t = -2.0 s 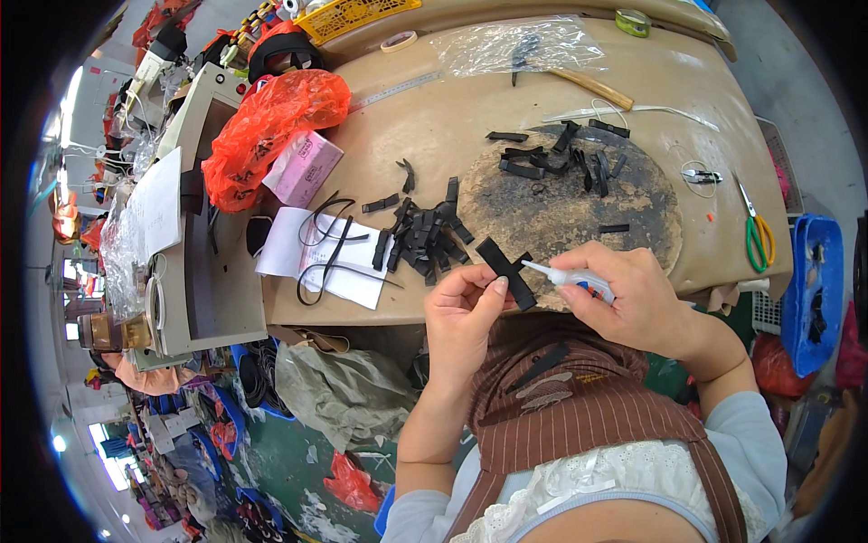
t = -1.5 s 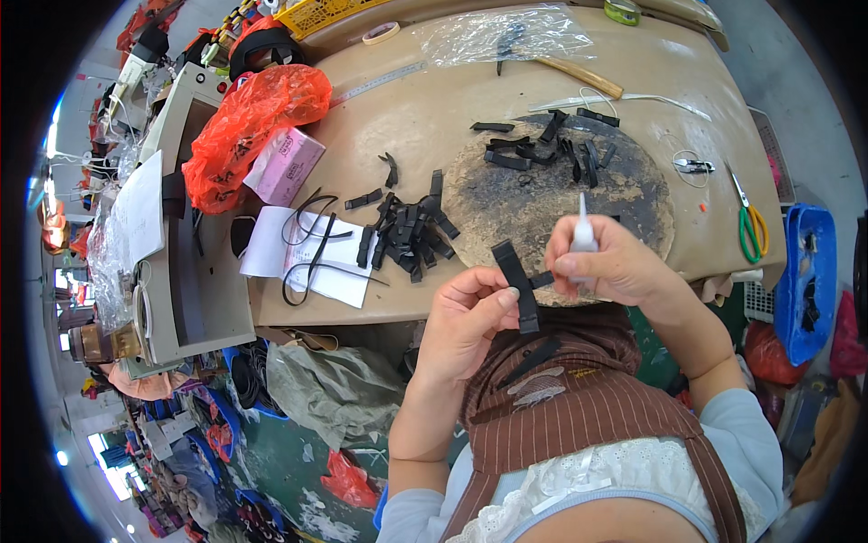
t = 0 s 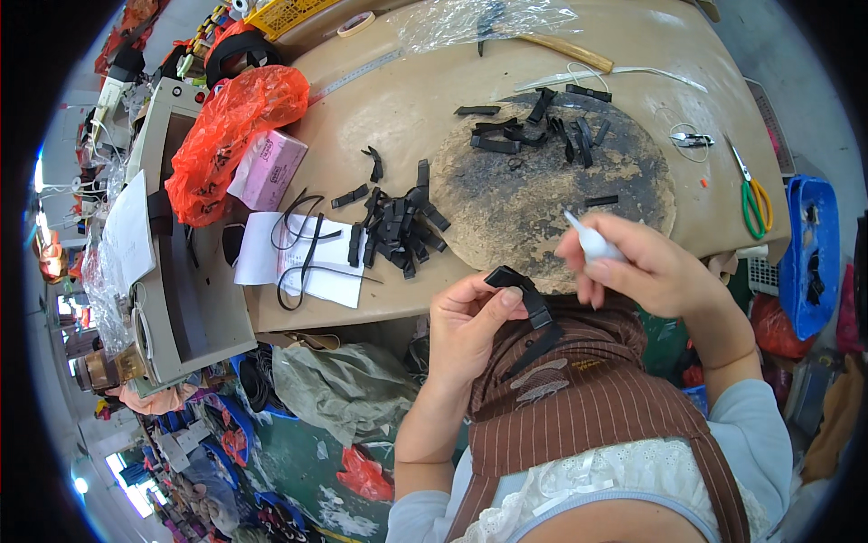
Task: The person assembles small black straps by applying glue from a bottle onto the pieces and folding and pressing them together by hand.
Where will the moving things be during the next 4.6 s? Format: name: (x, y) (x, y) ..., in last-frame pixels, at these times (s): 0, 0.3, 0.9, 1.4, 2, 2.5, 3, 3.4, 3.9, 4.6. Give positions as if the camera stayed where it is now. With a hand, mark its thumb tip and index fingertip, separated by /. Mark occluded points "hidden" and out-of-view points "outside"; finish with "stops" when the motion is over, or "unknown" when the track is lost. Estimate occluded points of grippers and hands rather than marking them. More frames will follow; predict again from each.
small white glue bottle: (595, 246) (594, 306) (590, 322) (588, 326) (606, 289) (666, 206) (639, 188) (631, 178) (613, 159) (556, 221)
black folded ribbon bow: (522, 292) (516, 297) (517, 317) (516, 320) (521, 297) (494, 237) hidden hidden hidden (459, 214)
black folded ribbon bow: (495, 144) (495, 144) (495, 144) (495, 144) (495, 144) (495, 144) (503, 167) (511, 188) (520, 219) (510, 261)
short narrow black ribbon strip: (601, 201) (601, 201) (601, 201) (601, 201) (601, 201) (601, 201) hidden hidden hidden (501, 273)
left hand: (515, 296)/(516, 285) (511, 308)/(510, 292) (521, 317)/(508, 299) (519, 320)/(508, 302) (518, 301)/(507, 278) (492, 239)/(492, 235) (517, 153)/(517, 155) (504, 141)/(508, 138) (527, 250)/(512, 210) (520, 286)/(490, 235)
right hand: (587, 270)/(570, 258) (592, 330)/(577, 292) (592, 347)/(573, 312) (591, 351)/(571, 313) (606, 310)/(585, 278) (641, 210)/(641, 205) (630, 185)/(626, 172) (614, 171)/(616, 159) (585, 174)/(572, 159) (527, 257)/(531, 253)

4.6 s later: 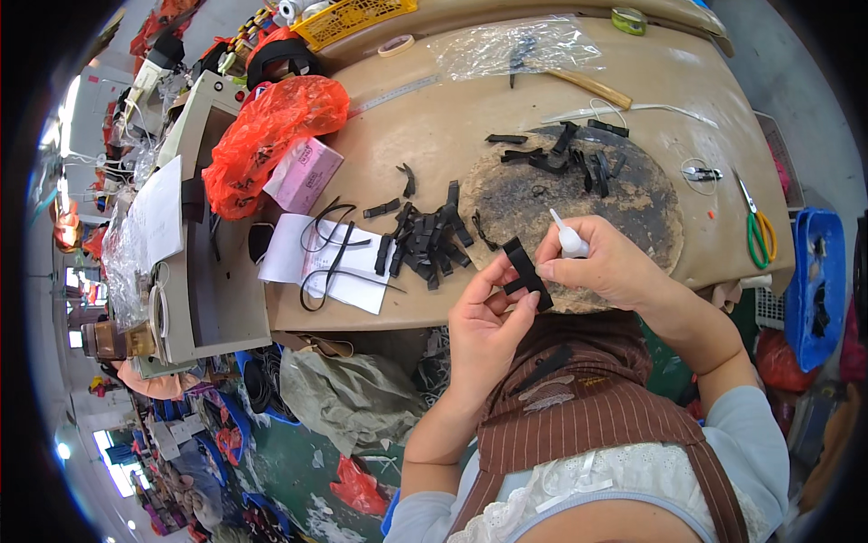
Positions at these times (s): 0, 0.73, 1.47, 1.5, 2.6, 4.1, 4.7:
small white glue bottle: (570, 240) (590, 242) (577, 248) (576, 248) (589, 286) (595, 266) (594, 269)
black folded ribbon bow: (528, 274) (534, 266) (539, 270) (539, 270) (523, 270) (563, 291) (569, 294)
short narrow black ribbon strip: (519, 282) (531, 268) (537, 272) (537, 272) (530, 272) (558, 304) (562, 308)
left hand: (535, 297)/(511, 251) (535, 290)/(522, 254) (531, 282)/(527, 264) (531, 283)/(527, 264) (515, 284)/(511, 274) (548, 315)/(548, 295) (551, 314)/(553, 299)
right hand: (543, 271)/(546, 268) (557, 264)/(554, 253) (551, 273)/(549, 258) (551, 275)/(549, 262) (586, 304)/(581, 278) (570, 305)/(573, 303) (577, 308)/(579, 307)

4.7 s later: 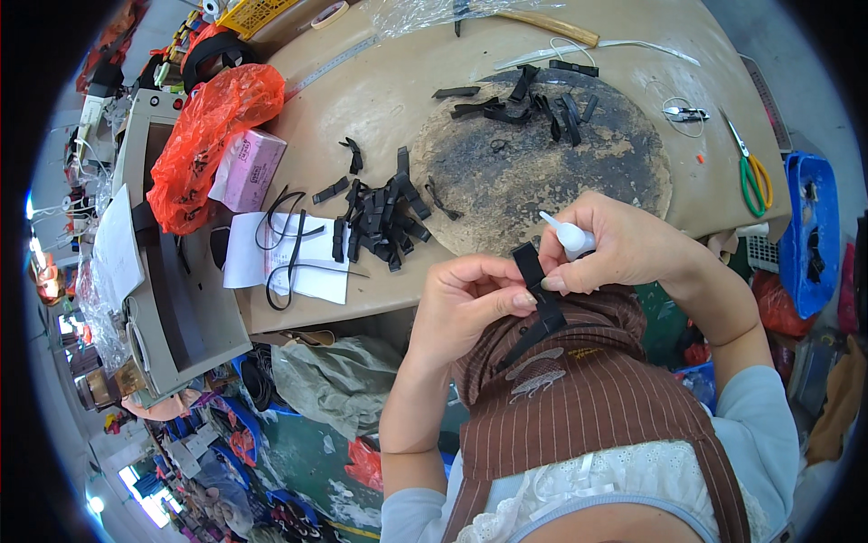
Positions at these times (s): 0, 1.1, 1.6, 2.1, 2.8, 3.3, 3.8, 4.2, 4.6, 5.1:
small white glue bottle: (571, 238) (579, 307) (578, 324) (592, 286) (649, 129) (615, 113) (640, 170) (643, 195) (578, 209) (572, 214)
black folded ribbon bow: (538, 286) (493, 302) (498, 323) (516, 289) (439, 206) hidden hidden hidden hidden hidden
short narrow black ribbon strip: (537, 288) (502, 297) (507, 313) (520, 284) (439, 206) hidden hidden hidden hidden hidden
black folded ribbon bow: (475, 107) (475, 107) (475, 107) (475, 107) (475, 107) (476, 166) (477, 242) (514, 235) (530, 236) (531, 244)
short narrow black ribbon strip: (590, 107) (590, 107) (590, 107) (590, 107) (590, 107) (590, 116) (581, 189) (575, 218) (526, 243) (529, 241)
left hand: (524, 295)/(526, 275) (499, 309)/(486, 291) (515, 325)/(490, 304) (518, 297)/(506, 278) (441, 214)/(435, 207) (468, 111)/(469, 90) (479, 221)/(482, 222) (509, 248)/(508, 230) (527, 256)/(514, 222) (525, 248)/(518, 228)
right hand: (554, 289)/(558, 284) (578, 337)/(558, 296) (581, 349)/(560, 311) (591, 312)/(576, 285) (627, 137)/(624, 129) (604, 119)/(605, 109) (603, 185)/(585, 183) (595, 211)/(582, 206) (547, 236)/(548, 234) (541, 241)/(546, 235)

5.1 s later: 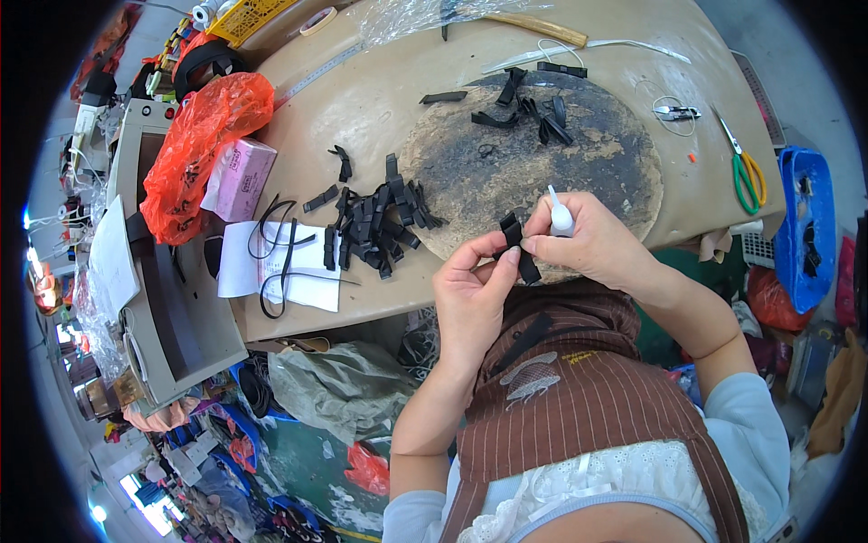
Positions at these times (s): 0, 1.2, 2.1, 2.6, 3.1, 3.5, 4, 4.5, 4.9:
small white glue bottle: (560, 219) (571, 243) (560, 264) (555, 232) (564, 228) (561, 237) (572, 218) (571, 286) (577, 297)
black folded ribbon bow: (519, 250) (490, 252) (492, 258) (523, 277) (537, 277) (533, 285) (519, 274) (491, 283) (491, 300)
short narrow black ribbon strip: (517, 247) (501, 245) (502, 249) (530, 277) (523, 281) (531, 287) (522, 269) (498, 277) (502, 291)
left hand: (513, 254)/(506, 233) (486, 256)/(484, 247) (487, 263)/(482, 254) (514, 283)/(514, 271) (503, 288)/(513, 269) (512, 295)/(518, 279) (510, 277)/(507, 257) (495, 291)/(487, 265) (501, 307)/(488, 276)
right hand: (529, 246)/(535, 241) (564, 265)/(553, 248) (564, 282)/(559, 266) (541, 272)/(537, 263) (546, 277)/(550, 270) (546, 287)/(551, 280) (552, 262)/(542, 252) (570, 317)/(555, 271) (579, 333)/(562, 285)

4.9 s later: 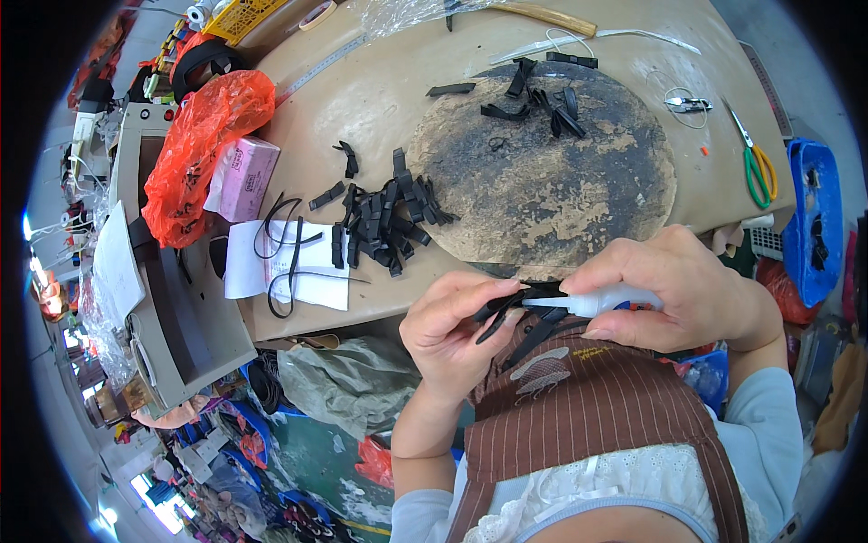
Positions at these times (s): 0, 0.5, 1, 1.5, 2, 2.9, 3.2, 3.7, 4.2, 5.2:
small white glue bottle: (597, 300) (606, 287) (641, 158) (609, 48) (615, 112) (627, 147) (665, 169) (584, 199) (588, 201) (602, 224)
black folded ribbon bow: (507, 303) (515, 287) (483, 221) (394, 185) hidden hidden hidden hidden hidden hidden
short narrow black ribbon strip: (519, 293) (519, 281) (484, 221) (394, 185) hidden hidden hidden hidden hidden hidden
black folded ribbon bow: (450, 90) (450, 90) (450, 90) (450, 90) (450, 90) (483, 133) (508, 218) (539, 225) (539, 225) (526, 237)
short narrow black ribbon strip: (571, 60) (571, 60) (571, 60) (580, 53) (590, 111) (622, 149) (614, 195) (538, 234) stops
left hand: (517, 309)/(505, 277) (519, 296)/(505, 268) (486, 222)/(488, 218) (396, 203)/(383, 194) (415, 187)/(415, 161) (483, 151)/(486, 130) (519, 242)/(504, 202) (539, 253)/(526, 208) (535, 236)/(527, 212) (519, 244)/(518, 237)
right hand: (598, 337)/(582, 289) (605, 317)/(591, 279) (622, 171)/(617, 163) (595, 57)/(599, 57) (595, 118)/(590, 114) (620, 143)/(618, 132) (625, 184)/(621, 179) (553, 222)/(552, 214) (558, 221)/(556, 216) (583, 247)/(571, 228)

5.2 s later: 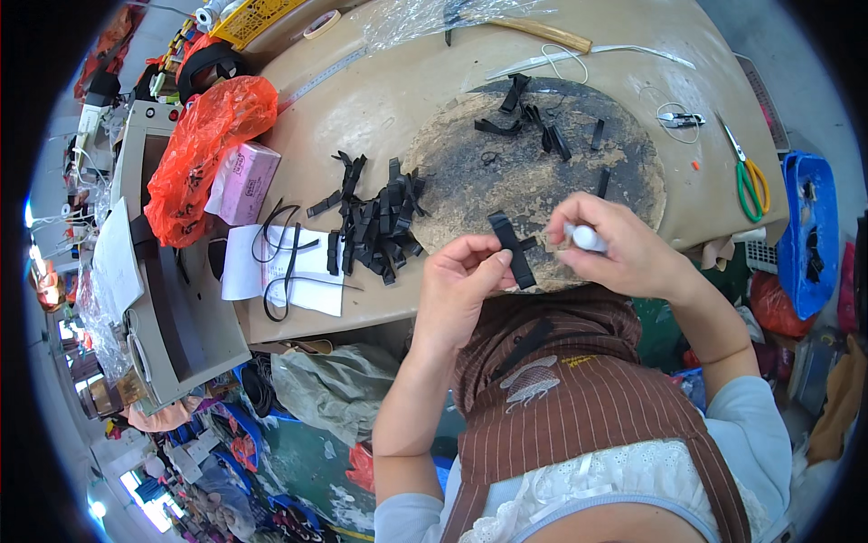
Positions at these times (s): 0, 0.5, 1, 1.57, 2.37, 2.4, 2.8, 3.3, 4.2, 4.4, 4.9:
small white glue bottle: (586, 238) (574, 269) (590, 238) (578, 241) (585, 247) (584, 246) (580, 299) (580, 300) (598, 275) (620, 219) (610, 118)
black folded ribbon bow: (513, 250) (508, 256) (501, 257) (537, 287) (546, 291) (544, 290) (504, 288) (497, 293) (481, 276) (471, 252) (434, 232)
short narrow black ribbon strip: (523, 246) (520, 247) (516, 248) (537, 287) (547, 292) (545, 290) (511, 282) (504, 289) (485, 269) (477, 247) (435, 231)
left hand: (505, 257)/(505, 249) (504, 265)/(498, 251) (495, 266)/(491, 252) (525, 296)/(523, 282) (533, 299)/(536, 276) (532, 298)/(535, 275) (502, 290)/(500, 275) (496, 302)/(493, 283) (478, 279)/(471, 259) (468, 252)/(471, 237) (436, 228)/(438, 220)
right hand: (566, 260)/(555, 241) (570, 288)/(567, 265) (587, 260)/(574, 242) (552, 288)/(551, 280) (562, 289)/(565, 280) (561, 287)/(564, 278) (583, 326)/(563, 282) (584, 327)/(564, 288) (605, 290)/(582, 261) (621, 240)/(599, 213) (601, 124)/(603, 113)

